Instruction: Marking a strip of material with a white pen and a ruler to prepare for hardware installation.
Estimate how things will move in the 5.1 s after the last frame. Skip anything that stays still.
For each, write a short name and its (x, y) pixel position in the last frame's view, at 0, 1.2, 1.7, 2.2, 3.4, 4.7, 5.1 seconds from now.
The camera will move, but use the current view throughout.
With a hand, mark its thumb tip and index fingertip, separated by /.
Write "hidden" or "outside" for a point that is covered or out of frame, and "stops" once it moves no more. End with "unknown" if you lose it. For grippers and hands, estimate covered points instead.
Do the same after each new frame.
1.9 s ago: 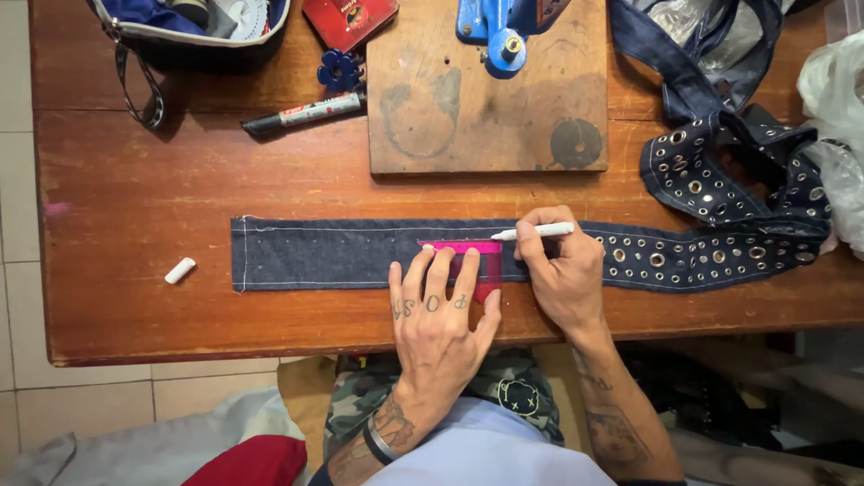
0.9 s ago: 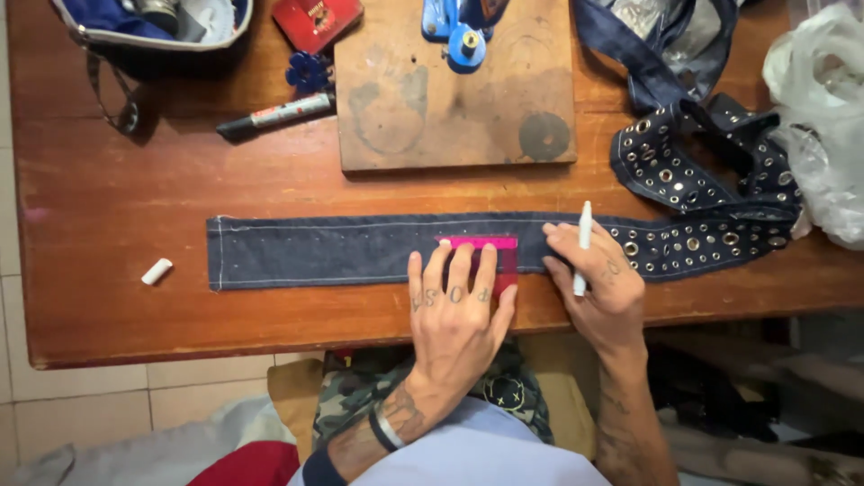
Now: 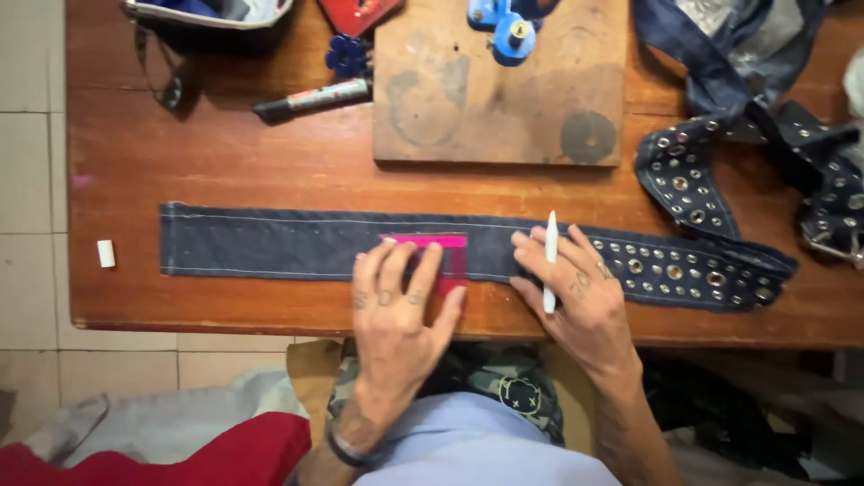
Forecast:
white marking pen: (551, 261) (545, 283) (557, 274) (583, 277) (491, 286) stops
pink triangular ruler: (440, 257) (423, 288) (417, 273) (452, 267) (441, 268) stops
left hand: (459, 292)/(436, 247) (406, 65)/(422, 48) (455, 320)/(446, 282) (452, 319)/(462, 288) (452, 319)/(435, 277) (456, 314)/(435, 262) (456, 317)/(439, 261)
right hand: (515, 281)/(520, 249) (509, 298)/(515, 276) (530, 287)/(534, 263) (546, 294)/(552, 266) (489, 313)/(465, 289) stops

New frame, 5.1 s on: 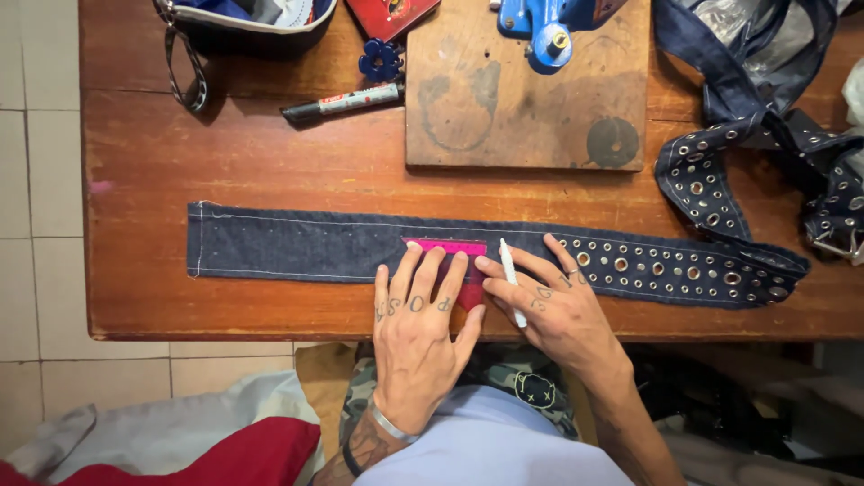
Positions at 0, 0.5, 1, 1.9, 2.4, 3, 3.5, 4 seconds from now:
white marking pen: (512, 281) (519, 278) (542, 237) (517, 235) (592, 256) (610, 262) stops
pink triangular ruler: (460, 263) (461, 265) (459, 265) (460, 264) (490, 270) (496, 269) (491, 268) (486, 266)
denim strap with metal eyelets: (564, 259) (564, 259) (564, 259) (564, 259) (591, 262) stops
left hand: (478, 310)/(463, 255) (478, 310)/(463, 257) (477, 312)/(462, 258) (479, 313)/(461, 257) (506, 318)/(494, 263) (512, 316)/(499, 259) (508, 314)/(493, 259) (503, 312)/(489, 258)
right hand: (507, 306)/(488, 283) (500, 305)/(491, 283) (540, 231)/(532, 223) (501, 227)/(508, 227) (565, 268)/(575, 246) (568, 278)/(586, 247) stops

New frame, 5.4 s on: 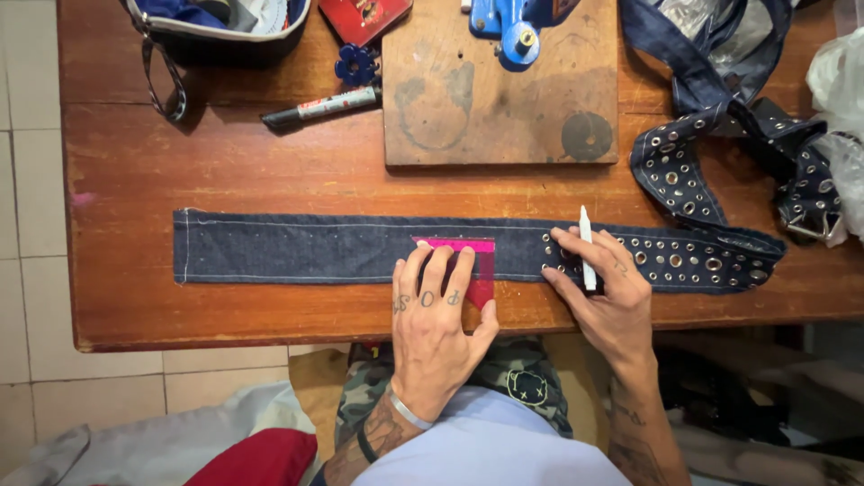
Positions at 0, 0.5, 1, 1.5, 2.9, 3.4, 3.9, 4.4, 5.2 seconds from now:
white marking pen: (587, 247) (542, 224) (530, 226) (526, 226) (588, 232) stops
pink triangular ruler: (468, 262) (470, 262) (468, 263) (468, 261) (504, 265) (503, 260) (494, 258) stops
left hand: (488, 306)/(468, 251) (491, 306)/(471, 251) (490, 305)/(470, 252) (490, 303)/(470, 250) (524, 311)/(508, 254) (522, 304)/(504, 249) (512, 304)/(496, 249) stops
right hand: (548, 271)/(564, 234) (537, 214)/(530, 213) (522, 216)/(520, 220) (517, 217)/(517, 221) (551, 248)/(556, 218) (544, 251)/(554, 215) stops

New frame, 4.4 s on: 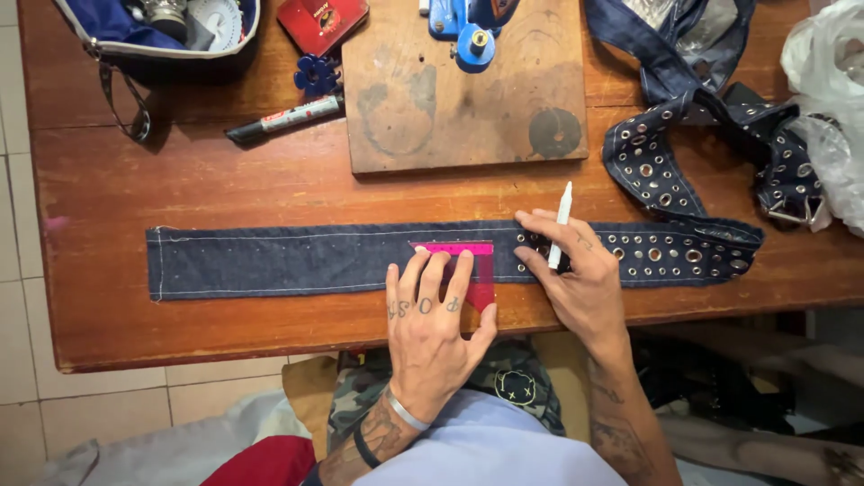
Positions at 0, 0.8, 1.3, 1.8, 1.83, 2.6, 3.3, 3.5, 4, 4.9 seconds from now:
white marking pen: (562, 224) (562, 224) (569, 231) (529, 236) (529, 235) (600, 219) (575, 217) (576, 217) (571, 223) (549, 240)
pink triangular ruler: (467, 265) (466, 264) (466, 266) (467, 269) (467, 267) (478, 271) (489, 264) stops
left hand: (489, 309)/(468, 255) (489, 310)/(466, 255) (488, 309)/(465, 257) (490, 313)/(467, 259) (490, 312)/(467, 259) (497, 316)/(475, 262) (511, 310)/(491, 254) stops
right hand: (518, 253)/(527, 216) (518, 253)/(526, 216) (564, 229)/(557, 204) (522, 223)/(521, 229) (521, 224)/(521, 229) (606, 221)/(597, 212) (567, 217)/(562, 200) (566, 216)/(561, 199) (567, 224)/(567, 209) (540, 233)/(541, 234)

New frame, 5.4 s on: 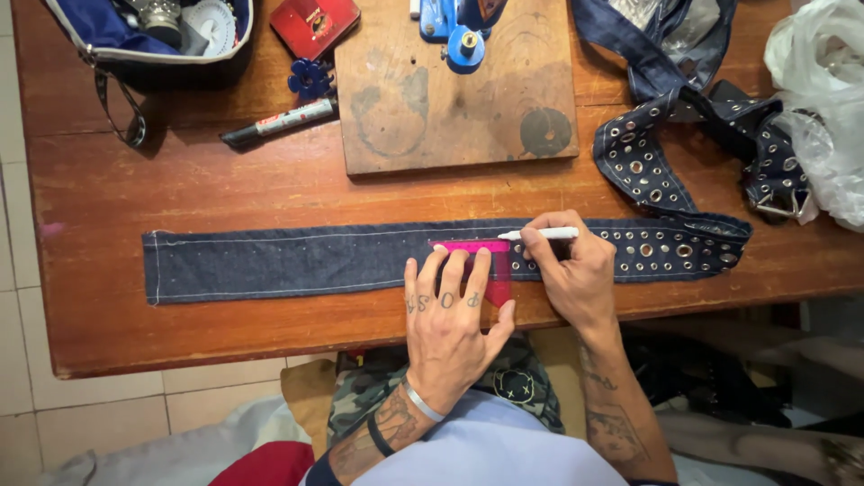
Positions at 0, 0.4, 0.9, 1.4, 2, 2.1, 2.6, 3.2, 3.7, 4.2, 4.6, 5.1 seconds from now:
white marking pen: (539, 234) (618, 204) (562, 227) (484, 216) (365, 249) (368, 247) (343, 236) (394, 369) (403, 268) (407, 237) (401, 236) (404, 245)
pink triangular ruler: (485, 263) (457, 269) (279, 297) (250, 304) (252, 299) (250, 301) (254, 280) (267, 238) (338, 296) (334, 283) (344, 274) (357, 283)
denim strap with metal eyelets: (543, 250) (543, 250) (543, 250) (543, 250) (543, 250) (543, 250) (520, 240) (466, 353) (471, 374) (457, 371) stops
left hand: (506, 307)/(484, 254) (481, 313)/(454, 259) (320, 330)/(275, 289) (294, 335)/(244, 296) (301, 350)/(243, 293) (300, 352)/(246, 298) (310, 311)/(252, 279) (295, 278)/(271, 239) (344, 330)/(345, 291) (358, 303)/(335, 269) (362, 301)/(337, 265) (381, 315)/(342, 280)
right hand: (528, 230)/(532, 231) (593, 212)/(590, 193) (532, 261)/(529, 224) (459, 246)/(448, 221) (360, 290)/(337, 262) (362, 290)/(339, 260) (343, 277)/(314, 247) (412, 399)/(377, 391) (391, 310)/(376, 276) (398, 278)/(380, 249) (389, 287)/(378, 252) (396, 285)/(384, 263)

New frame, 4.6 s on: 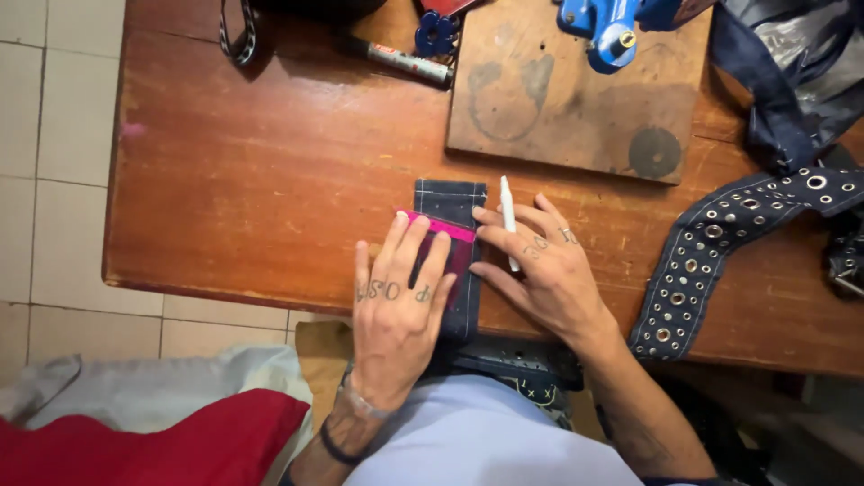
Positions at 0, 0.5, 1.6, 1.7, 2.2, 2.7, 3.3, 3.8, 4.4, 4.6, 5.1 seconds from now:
white marking pen: (509, 223) (503, 232) (511, 236) (510, 235) (510, 236) (508, 236) (533, 223) (491, 221) (488, 225) (487, 226) (553, 203)
pink triangular ruler: (444, 246) (446, 257) (453, 256) (453, 255) (453, 256) (451, 257) (451, 257) (448, 257) (448, 257) (447, 258) (453, 263)
left hand: (452, 277)/(443, 234) (463, 295)/(438, 250) (465, 293)/(456, 247) (466, 294)/(457, 246) (467, 297)/(457, 250) (467, 296)/(457, 248) (467, 297)/(455, 249) stops
right hand: (478, 270)/(482, 232) (481, 269)/(479, 244) (485, 270)/(484, 245) (483, 270)/(482, 243) (482, 271)/(483, 246) (482, 269)/(480, 244) (484, 274)/(499, 228) (478, 224)/(475, 216) (471, 225)/(473, 223) (469, 226)/(474, 223) (541, 202)/(536, 188)

